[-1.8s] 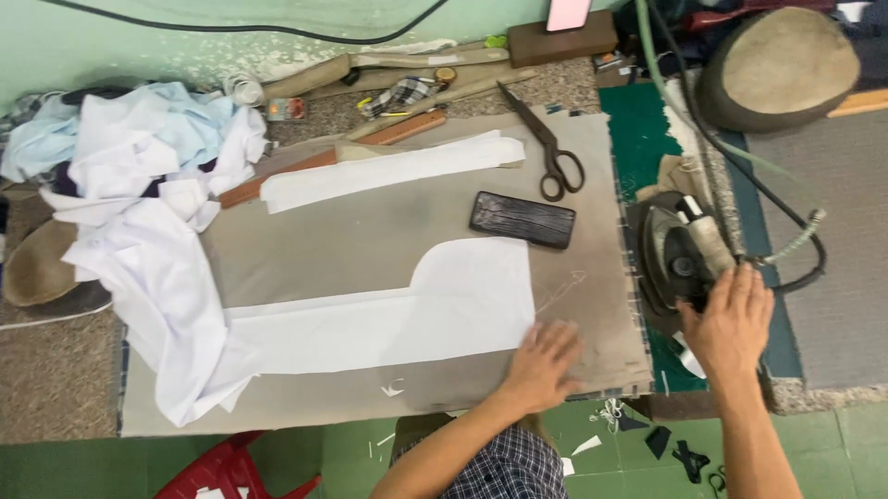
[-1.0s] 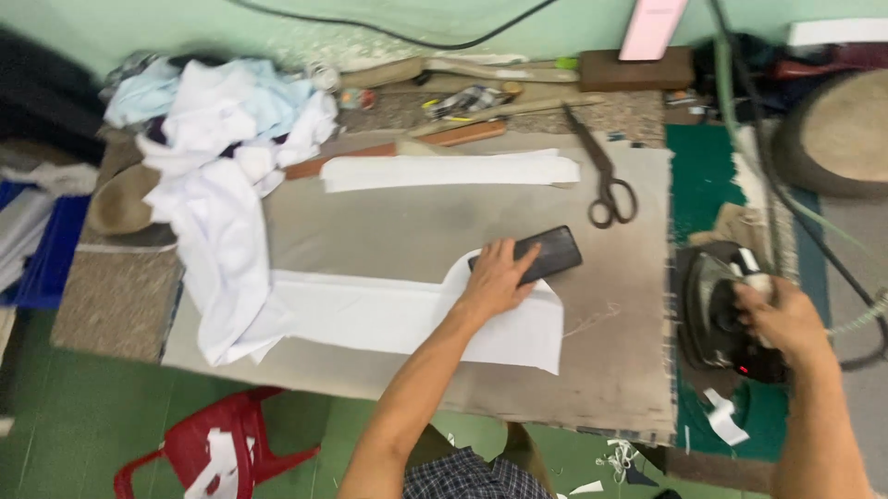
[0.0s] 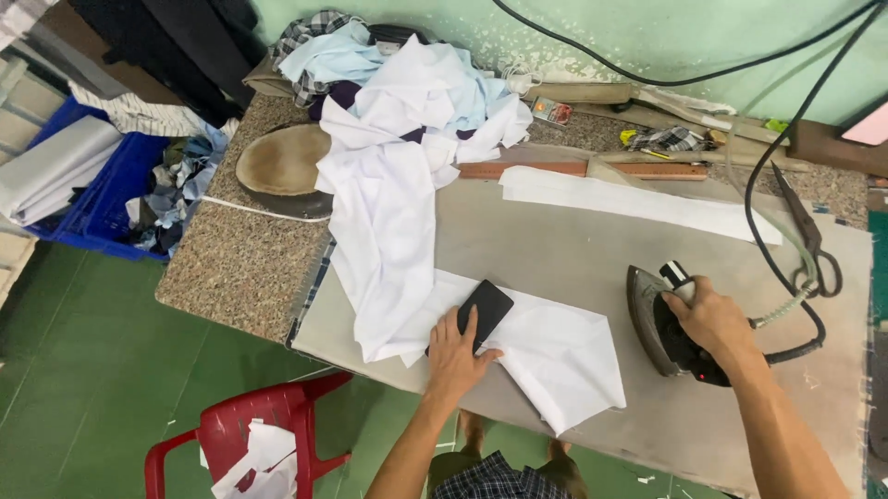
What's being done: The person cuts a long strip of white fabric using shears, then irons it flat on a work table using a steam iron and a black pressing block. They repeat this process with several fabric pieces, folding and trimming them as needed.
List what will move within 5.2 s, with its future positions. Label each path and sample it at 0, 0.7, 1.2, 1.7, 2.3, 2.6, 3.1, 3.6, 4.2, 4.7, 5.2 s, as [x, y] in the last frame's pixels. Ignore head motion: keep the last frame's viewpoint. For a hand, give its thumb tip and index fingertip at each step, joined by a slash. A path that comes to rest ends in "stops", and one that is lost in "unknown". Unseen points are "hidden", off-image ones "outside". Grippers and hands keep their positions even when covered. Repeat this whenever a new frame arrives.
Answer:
steam iron: [677, 327] [825, 346] [837, 332] [795, 335] [768, 290] [768, 290] [768, 290] [768, 290] [768, 289] [809, 320] [806, 319]
black pressing block: [479, 315] [536, 248] stops
white fabric piece with curved end: [527, 344] [514, 341] [514, 341] [527, 337] [594, 351] [575, 348] [596, 353] stops
left hand: [502, 349]/[473, 306] [558, 274]/[529, 242] [478, 320]/[462, 318] [604, 373]/[603, 379] [578, 377]/[569, 347] [462, 331]/[443, 298] [455, 330]/[439, 298] [548, 361]/[532, 322] [718, 403]/[693, 361] [752, 410]/[751, 368] [755, 479]/[746, 425]
right hand: [670, 294]/[694, 290] [844, 313]/[862, 319] [859, 377]/outside [799, 307]/[827, 311] [826, 348]/[849, 333] [708, 398]/[714, 405] [869, 446]/[863, 446] [802, 401]/[831, 391] [800, 272]/[809, 252] [830, 322]/[864, 289] [875, 340]/[860, 295]

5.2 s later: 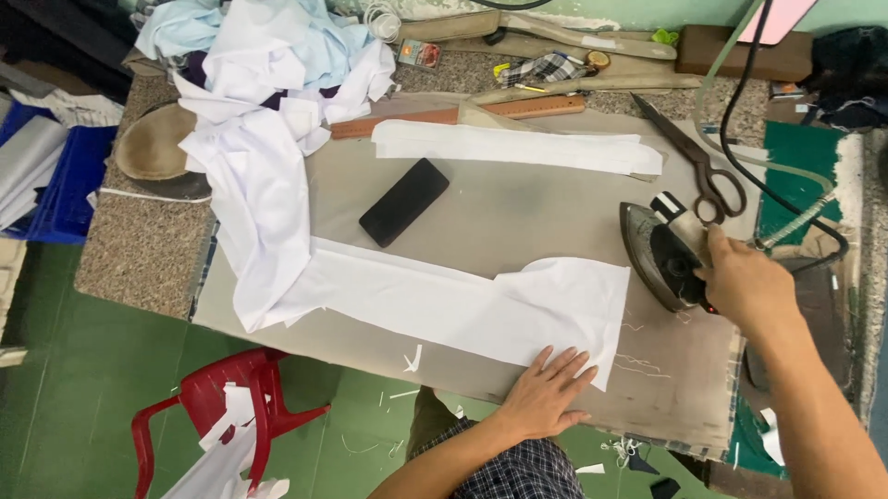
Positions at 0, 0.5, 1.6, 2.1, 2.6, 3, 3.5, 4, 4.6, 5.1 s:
steam iron: [672, 254] [668, 283] [385, 289] [514, 321] [578, 331] [642, 347] [789, 327] [796, 324] stops
black pressing block: [404, 202] [404, 202] [404, 202] [404, 202] [404, 202] [404, 202] [423, 195] [484, 232] [412, 202] [412, 202]
long white interfacing strip: [516, 147] [516, 147] [516, 147] [516, 147] [516, 147] [516, 147] [516, 147] [516, 147] [498, 155] [504, 148]
left hand: [591, 417]/[595, 366] [343, 293]/[326, 271] [311, 286]/[308, 253] [366, 285]/[356, 249] [363, 284]/[356, 247] [361, 273]/[348, 238] [430, 222]/[405, 192] [475, 258]/[467, 221] [450, 276]/[431, 252] [495, 284]/[516, 279]
right hand: [716, 271]/[713, 224] [649, 250]/[689, 248] [332, 268]/[358, 273] [489, 291]/[513, 308] [573, 301]/[600, 324] [647, 324]/[677, 335] [833, 297]/[864, 310] [724, 272]/[738, 255] [607, 172]/[632, 150] [589, 185]/[600, 178]

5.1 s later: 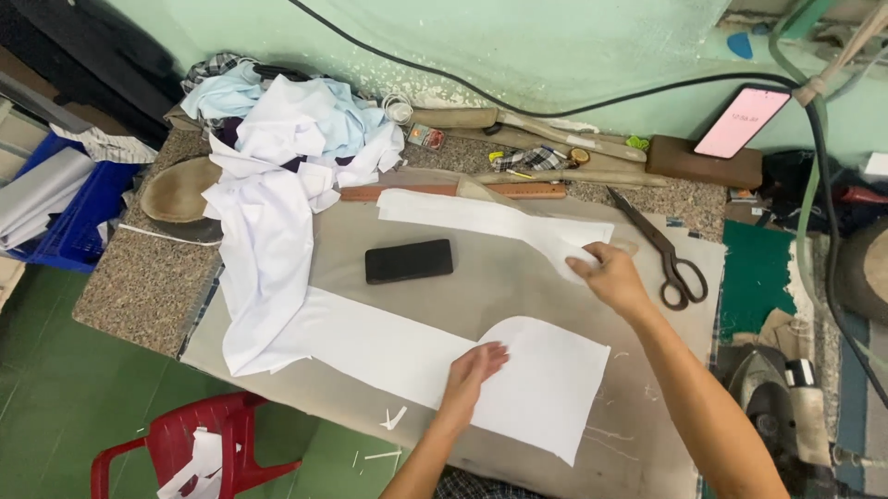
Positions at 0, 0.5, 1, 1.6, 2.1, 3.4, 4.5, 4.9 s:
long white interfacing strip: [497, 222] [484, 371] [448, 375] [447, 384] [452, 377] stops
left hand: [479, 346]/[499, 343] [379, 323]/[387, 313] [333, 338]/[331, 348] [376, 409]/[361, 374] [386, 403]/[371, 364] [386, 399]/[368, 361] [409, 425]/[378, 402] [510, 487]/[473, 461]
right hand: [570, 262]/[581, 256] [560, 433]/[564, 422] [556, 432]/[566, 422] [506, 444]/[534, 417] [502, 437]/[525, 412] [503, 440]/[525, 413] [640, 352]/[644, 327] [674, 287]/[683, 260]

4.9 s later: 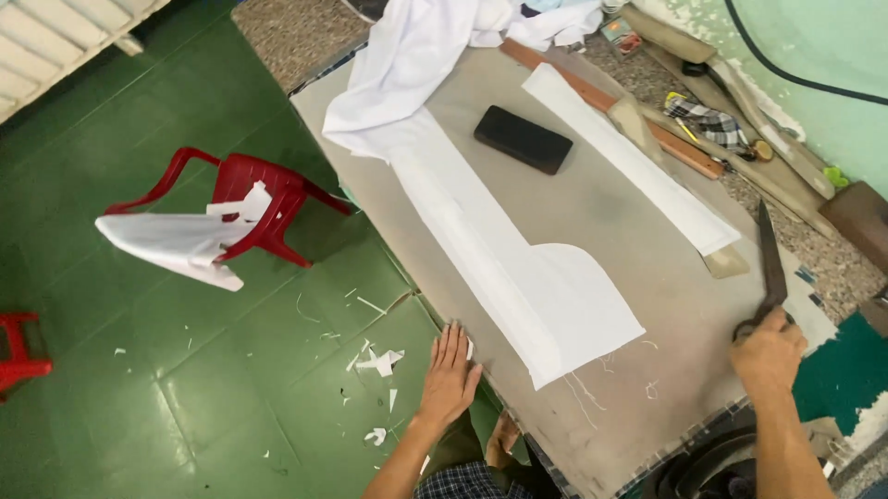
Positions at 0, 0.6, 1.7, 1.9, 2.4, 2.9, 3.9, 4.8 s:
large metal shears: [771, 277] [696, 380] [578, 429] [578, 427] [578, 421] [550, 385] [525, 347] [498, 305]
thin white fabric trimming: hidden hidden hidden hidden hidden hidden [530, 370] [497, 342]
left hand: [480, 364]/[463, 328] [504, 324]/[486, 301] [540, 382]/[544, 392] [542, 382]/[545, 392] [542, 384]/[546, 394] [542, 385]/[544, 396] [541, 390]/[542, 399] [487, 329]/[480, 316]
right hand: [747, 332]/[779, 315] [714, 442]/[693, 419] [604, 475]/[594, 471] [607, 475]/[594, 480] [607, 465]/[589, 467] [579, 432]/[573, 443] [557, 384]/[547, 399] [530, 334]/[526, 362]

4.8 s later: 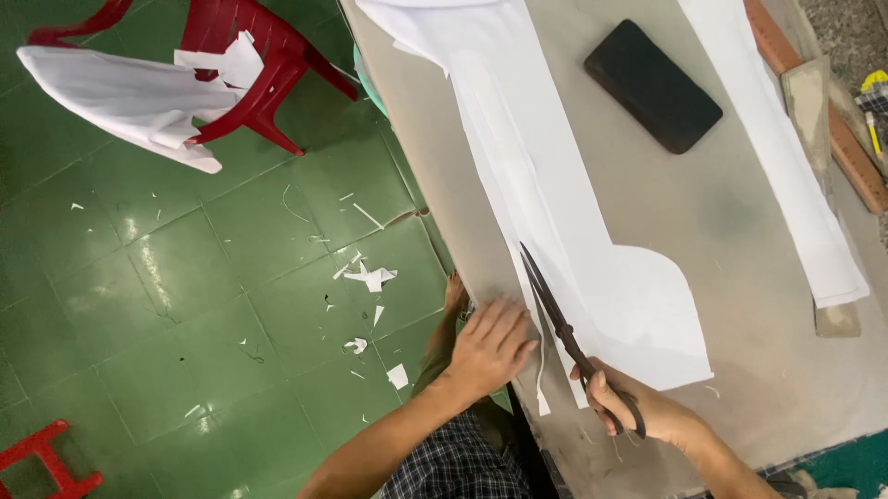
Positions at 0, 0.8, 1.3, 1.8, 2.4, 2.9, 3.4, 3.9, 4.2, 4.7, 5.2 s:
large metal shears: [566, 334] [552, 301] [530, 252] [520, 225] [511, 208] [497, 176] [493, 169] [496, 188] [495, 186] [482, 147] [475, 136]
thin white fabric trimming: [537, 353] [540, 336] [534, 313] [526, 292] [526, 287] [524, 275] [521, 271] [521, 271] hidden hidden hidden
left hand: [535, 346]/[528, 324] [534, 343]/[543, 312] [530, 340]/[541, 307] [528, 338]/[540, 310] [527, 339]/[539, 311] [525, 340]/[539, 313] [480, 262]/[490, 253] [402, 48]/[383, 41] [390, 69]/[389, 70] [435, 108]/[416, 67] [430, 112]/[415, 71]
right hand: [592, 372]/[568, 387] [568, 341]/[552, 353] [546, 287]/[532, 307] [537, 254]/[520, 276] [525, 232]/[513, 259] [508, 200]/[502, 232] [505, 195]/[500, 229] [507, 215]/[498, 246] [503, 212]/[492, 242] [490, 169]/[480, 202] [473, 161]/[478, 191]

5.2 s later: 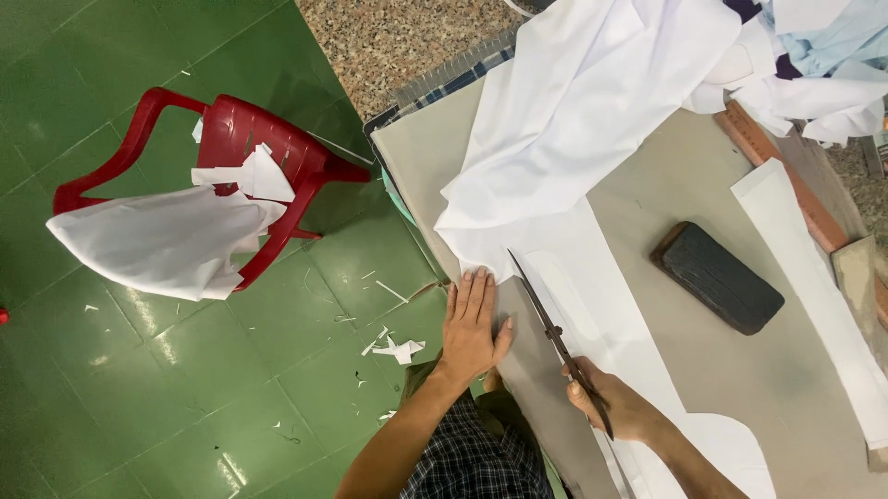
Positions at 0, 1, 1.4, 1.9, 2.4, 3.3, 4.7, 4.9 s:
large metal shears: [555, 334] outside outside outside [486, 378] [461, 281] [518, 264] [499, 336]
thin white fabric trimming: hidden [561, 411] [525, 344] [385, 107] stops
left hand: [511, 317]/[492, 279] outside [596, 452]/[593, 445] [533, 341]/[541, 325] [497, 269]/[528, 238] [492, 258]/[524, 221] [497, 255]/[528, 217] [517, 214]/[540, 171]
right hand: [567, 381]/[561, 383] outside outside outside [457, 418]/[443, 393] [422, 295]/[418, 283] [486, 281]/[457, 284] [465, 369]/[446, 357]

